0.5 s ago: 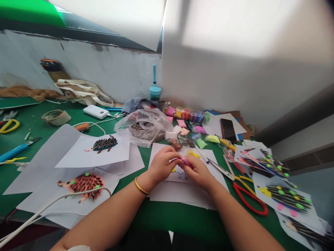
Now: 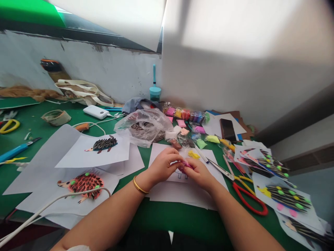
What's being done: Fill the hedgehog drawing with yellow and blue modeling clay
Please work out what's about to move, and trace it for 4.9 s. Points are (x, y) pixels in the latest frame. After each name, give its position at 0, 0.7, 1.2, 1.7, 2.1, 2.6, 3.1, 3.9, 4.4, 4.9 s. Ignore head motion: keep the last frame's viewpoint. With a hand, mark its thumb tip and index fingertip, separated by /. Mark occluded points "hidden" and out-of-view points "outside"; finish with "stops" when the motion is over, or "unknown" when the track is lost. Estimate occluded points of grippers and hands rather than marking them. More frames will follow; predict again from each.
magenta clay packet: (185, 164) (182, 160) (184, 163) (185, 162) (183, 163) (187, 160) (186, 163) (203, 157) (213, 153) (213, 153)
yellow clay packet: (194, 155) (194, 155) (194, 155) (194, 155) (194, 155) (194, 155) (194, 155) (192, 155) (183, 154) (182, 157)
left hand: (183, 164)/(184, 163) (179, 155)/(180, 154) (182, 161)/(181, 162) (182, 160)/(184, 160) (182, 162)/(182, 161) (183, 163)/(186, 158) (183, 163)/(188, 159) (175, 152)/(179, 151) (179, 154)/(177, 153) (179, 154)/(172, 150)
right hand: (181, 166)/(184, 172) (183, 164)/(184, 169) (181, 165)/(182, 170) (182, 165)/(180, 166) (179, 167)/(181, 170) (181, 163)/(180, 158) (185, 160)/(179, 156) (198, 151)/(200, 148) (187, 157)/(183, 151) (183, 160)/(180, 156)

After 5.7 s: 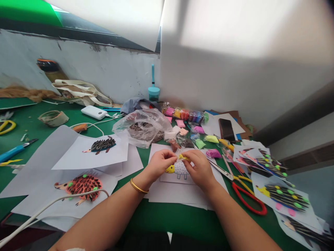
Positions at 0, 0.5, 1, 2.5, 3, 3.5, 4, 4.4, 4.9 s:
left hand: (180, 159)/(176, 159) (178, 163)/(176, 166) (180, 166)/(181, 167) (182, 163)/(178, 165) (176, 159)/(171, 158) (175, 159)/(178, 158) (181, 164)/(182, 162) (180, 161)/(178, 162) (180, 163)/(178, 162)
right hand: (184, 159)/(181, 156) (182, 164)/(183, 165) (183, 163)/(183, 166) (183, 163)/(183, 168) (179, 166)/(183, 154) (186, 159)/(182, 156) (183, 161)/(182, 165) (181, 165)/(179, 158) (182, 164)/(178, 164)

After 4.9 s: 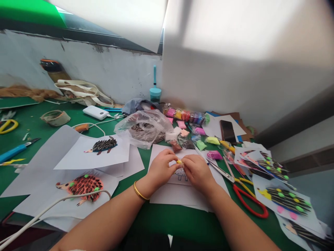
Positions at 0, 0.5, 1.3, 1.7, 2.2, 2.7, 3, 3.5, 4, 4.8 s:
right hand: (183, 165)/(179, 165) (183, 165)/(180, 164) (184, 164)/(182, 162) (186, 163)/(184, 160) (185, 164)/(182, 160) (184, 164)/(181, 161) (183, 165)/(181, 161) (183, 167)/(179, 160) (180, 167)/(178, 158) (183, 166)/(177, 155)

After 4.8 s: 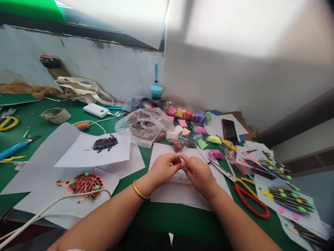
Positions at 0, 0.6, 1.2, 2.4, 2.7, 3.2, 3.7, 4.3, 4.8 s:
yellow clay packet: (183, 163) (186, 164) (184, 158) (191, 157) (190, 157) (185, 158) (184, 158) (180, 157) (179, 158)
left hand: (182, 165)/(181, 167) (182, 163)/(184, 164) (180, 156)/(182, 154) (162, 142)/(161, 137) (173, 147)/(173, 143) (171, 147)/(169, 146) (166, 153)/(167, 153) (181, 162)/(179, 156) (179, 155)/(177, 155)
right hand: (184, 165)/(178, 153) (184, 165)/(181, 153) (186, 162)/(183, 154) (190, 159)/(187, 152) (191, 161)/(186, 150) (188, 161)/(186, 150) (187, 162)/(185, 152) (185, 166)/(181, 154) (187, 165)/(183, 157)

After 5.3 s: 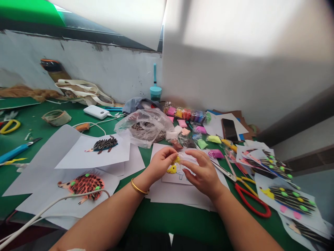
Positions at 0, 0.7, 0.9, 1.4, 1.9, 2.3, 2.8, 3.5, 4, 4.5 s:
yellow clay packet: (177, 159) (176, 160) (175, 158) (181, 159) (181, 160) (208, 147) (211, 148) stops
left hand: (178, 154)/(177, 156) (179, 154)/(177, 156) (177, 152)/(175, 153) (182, 158)/(179, 154) (180, 160)/(181, 155) (164, 154)/(167, 154) (163, 154)/(165, 153) (163, 152)/(165, 152) (168, 153)/(169, 154) (164, 152)/(166, 154)
right hand: (186, 168)/(180, 163) (183, 170)/(176, 158) (186, 169)/(180, 160) (186, 163)/(186, 161) (192, 161)/(190, 162) (213, 155)/(208, 151) (193, 158)/(186, 153) (197, 159)/(190, 152) (195, 162)/(188, 155) (199, 160)/(191, 154)

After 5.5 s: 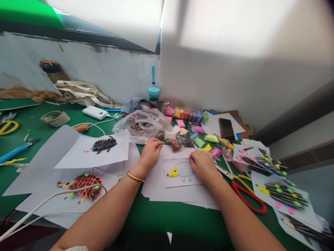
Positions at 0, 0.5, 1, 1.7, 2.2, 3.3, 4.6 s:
yellow-faced hedgehog drawing card: (182, 172) (177, 168) (181, 167) (179, 166) (180, 164) (179, 165) (179, 169)
small bit of yellow clay: hidden (168, 147) (179, 151) (167, 146) (170, 151) (171, 151) (180, 158)
left hand: (161, 145)/(164, 144) (169, 144)/(170, 147) (180, 145)/(181, 154) (171, 146)/(168, 146) (174, 152)/(173, 154) (171, 147)/(172, 154) (181, 158)/(178, 160)
right hand: (191, 158)/(191, 160) (189, 156)/(187, 151) (191, 153)/(186, 149) (193, 157)/(191, 158) (193, 155)/(188, 151) (195, 156)/(189, 151) (183, 161)/(179, 159)

